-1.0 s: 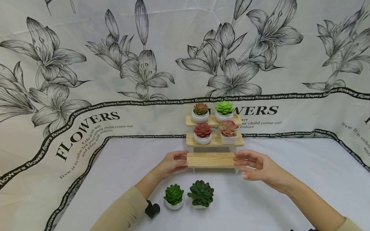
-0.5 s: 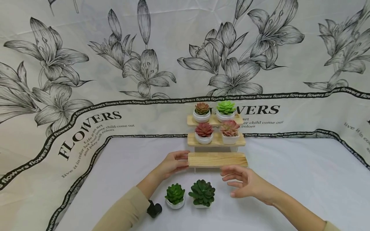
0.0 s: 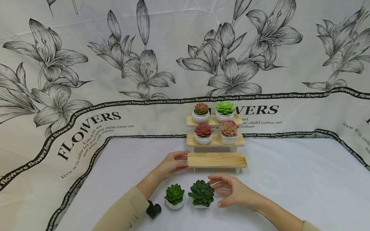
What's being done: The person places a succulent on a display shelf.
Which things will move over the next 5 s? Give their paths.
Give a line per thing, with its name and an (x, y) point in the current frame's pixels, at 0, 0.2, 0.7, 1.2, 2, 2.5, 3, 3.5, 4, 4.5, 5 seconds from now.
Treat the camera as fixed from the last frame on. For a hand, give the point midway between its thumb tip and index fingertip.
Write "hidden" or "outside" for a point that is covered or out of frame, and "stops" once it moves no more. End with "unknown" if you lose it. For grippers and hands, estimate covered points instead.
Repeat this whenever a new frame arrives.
dark green succulent in square white pot: (201, 194) (201, 194) (201, 194) (201, 194) (202, 188) (204, 176) (206, 162) (205, 157) (204, 154) stops
right hand: (218, 187) (214, 189) (207, 194) (207, 197) (210, 190) (211, 178) (215, 163) (214, 157) (212, 154) (213, 154) (222, 158)

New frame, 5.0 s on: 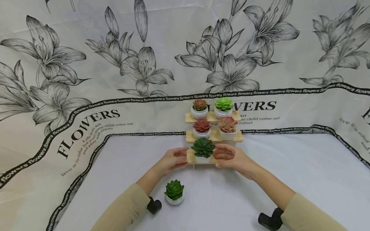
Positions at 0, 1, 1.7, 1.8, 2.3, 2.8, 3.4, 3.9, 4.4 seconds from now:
green succulent in round white pot: (174, 192) (174, 192) (174, 192) (174, 192) (174, 193) (175, 193) (191, 191) (218, 181) hidden
right hand: (221, 154) (204, 180) (186, 188) (184, 189) (181, 192) (182, 192) (197, 189) (223, 178) unknown

